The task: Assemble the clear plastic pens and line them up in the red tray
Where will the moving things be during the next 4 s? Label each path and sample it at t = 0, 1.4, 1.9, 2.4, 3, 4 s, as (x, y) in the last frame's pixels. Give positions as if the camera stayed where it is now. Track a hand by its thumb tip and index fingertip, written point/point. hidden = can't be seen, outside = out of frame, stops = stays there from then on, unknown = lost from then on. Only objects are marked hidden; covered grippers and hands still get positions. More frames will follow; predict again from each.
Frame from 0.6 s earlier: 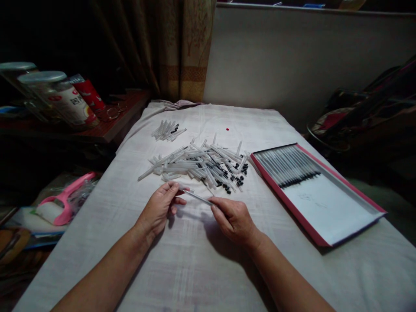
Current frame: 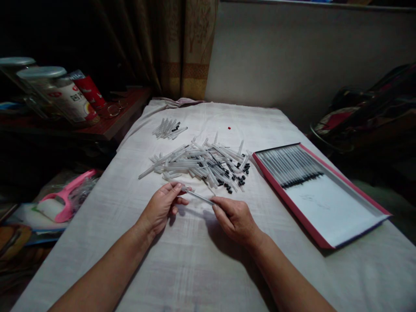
clear pen with black tip: (202, 198) (197, 199) (305, 169) (303, 159) hidden hidden
left hand: (185, 184)/(183, 187) (191, 192)/(185, 202) (187, 190)/(185, 191) (188, 188)/(185, 190) (187, 189)/(185, 190) (188, 192)/(188, 192)
right hand: (215, 207)/(207, 204) (209, 206)/(204, 210) (282, 166)/(278, 164) (296, 159)/(297, 159) (276, 156)/(271, 154) (250, 174)/(245, 176)

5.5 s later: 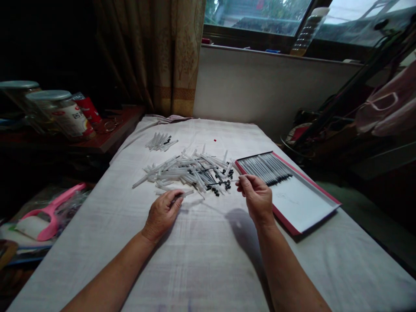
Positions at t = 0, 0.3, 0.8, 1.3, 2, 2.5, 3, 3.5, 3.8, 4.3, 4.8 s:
clear pen barrel: (181, 195) (182, 196) (186, 199) (181, 195) (189, 201) (191, 201) (194, 203) stops
thin black ink refill: (237, 179) (213, 188) hidden hidden hidden hidden hidden hidden hidden hidden hidden
small black pen tip: hidden hidden hidden (217, 193) (205, 196) (202, 199) (204, 204) stops
left hand: (181, 198)/(183, 194) (181, 199)/(183, 194) (185, 201)/(187, 196) (182, 198)/(184, 193) (187, 205)/(190, 200) (188, 205)/(191, 200) (189, 207)/(193, 203) stops
right hand: (241, 176)/(238, 179) (236, 179)/(233, 182) (205, 199)/(200, 190) (218, 196)/(218, 194) (206, 196)/(204, 196) (205, 201)/(201, 198) (205, 202)/(204, 209) (205, 204)/(203, 203) (205, 205)/(204, 203) (205, 204)/(205, 208) (204, 205)/(204, 207)

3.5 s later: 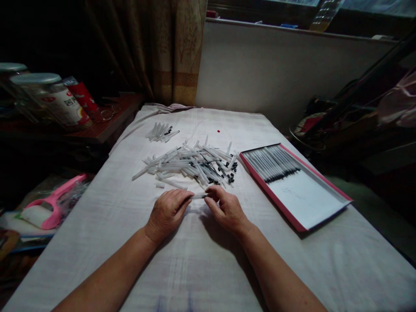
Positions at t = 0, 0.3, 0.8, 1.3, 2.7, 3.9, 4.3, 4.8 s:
small clear pen cap: (160, 185) (160, 185) (160, 185) (160, 185) (161, 184) (170, 183) (178, 193) (180, 192)
left hand: (189, 201)/(194, 196) (190, 200)/(194, 196) (189, 201)/(193, 197) (190, 201)/(194, 197) (161, 187)/(161, 184) (174, 181)/(170, 181) (182, 193)/(181, 191) (184, 192)/(183, 192)
right hand: (207, 198)/(204, 197) (207, 199)/(205, 197) (207, 199)/(206, 201) (206, 199)/(205, 201) (212, 198)/(205, 196) (208, 201)/(203, 200) (206, 202)/(200, 201) (205, 201)/(198, 203)

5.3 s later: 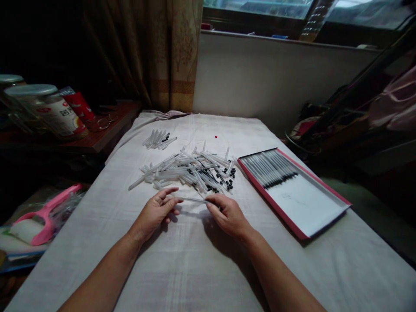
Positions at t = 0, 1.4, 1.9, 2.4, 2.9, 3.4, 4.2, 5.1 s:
clear pen barrel: hidden (174, 199) (173, 198) (172, 198) (180, 196) (176, 194) (182, 195) (183, 196)
thin black ink refill: hidden hidden hidden hidden hidden (211, 162) (229, 185) (217, 194)
left hand: (181, 198)/(177, 191) (179, 200)/(179, 197) (178, 200)/(180, 197) (178, 199)/(178, 193) (179, 202)/(182, 196) (173, 199)/(179, 193) (176, 200)/(181, 193) (178, 202)/(182, 195)
right hand: (210, 202)/(204, 203) (225, 171)/(224, 171) (222, 161)/(225, 161) (224, 167)/(223, 167) (206, 180)/(199, 174) (214, 167)/(209, 163) (227, 185)/(218, 188) (216, 194)/(214, 185)

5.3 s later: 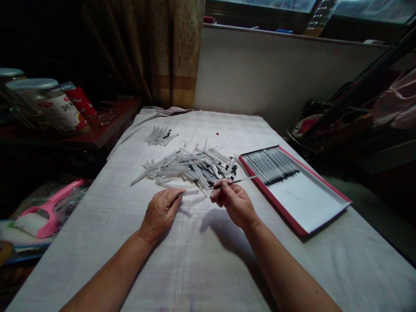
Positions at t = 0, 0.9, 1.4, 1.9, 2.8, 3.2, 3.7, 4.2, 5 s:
clear pen barrel: (185, 193) (173, 185) (184, 192) (186, 195) (190, 197) stops
thin black ink refill: (234, 182) (176, 178) hidden hidden hidden hidden hidden hidden hidden
small black pen tip: hidden hidden (218, 186) (219, 188) (203, 196) stops
left hand: (180, 198)/(184, 192) (174, 193)/(178, 186) (179, 198)/(185, 188) (181, 200)/(187, 192) (183, 203)/(191, 194) stops
right hand: (220, 184)/(216, 187) (205, 197)/(200, 186) (219, 190)/(218, 187) (221, 192)/(220, 191) (203, 200)/(199, 196) (203, 198)/(203, 206) (205, 199)/(205, 206) (205, 201)/(204, 202) (206, 202)/(204, 202)

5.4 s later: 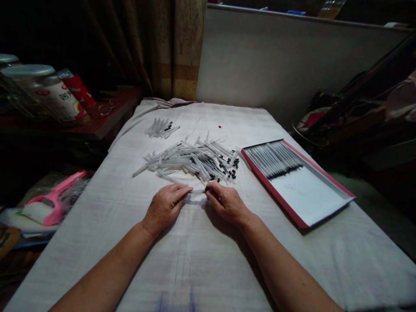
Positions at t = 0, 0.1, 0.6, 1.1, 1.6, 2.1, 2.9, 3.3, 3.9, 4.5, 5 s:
clear pen barrel: (193, 192) (193, 191) (193, 192) (181, 185) (188, 186) (158, 169) (152, 167) (184, 187) (190, 192) (195, 192) (196, 194)
small black pen tip: (206, 191) (206, 191) (204, 193) (195, 195) hidden hidden hidden hidden hidden hidden hidden
left hand: (185, 196)/(194, 189) (186, 196)/(194, 189) (184, 194)/(192, 188) (181, 182)/(183, 182) (187, 191)/(189, 188) (159, 174)/(162, 169) (153, 172)/(155, 168) (182, 192)/(186, 186) (187, 197)/(191, 191) (189, 201)/(194, 194) (192, 202)/(197, 197)
right hand: (207, 194)/(205, 194) (207, 193)/(206, 196) (205, 193)/(208, 203) (196, 198)/(196, 204) (226, 181)/(223, 179) (215, 182)/(210, 180) (173, 172)/(172, 170) (211, 185)/(210, 182) (215, 189)/(213, 184) (213, 186)/(214, 187) (209, 194)/(210, 192)

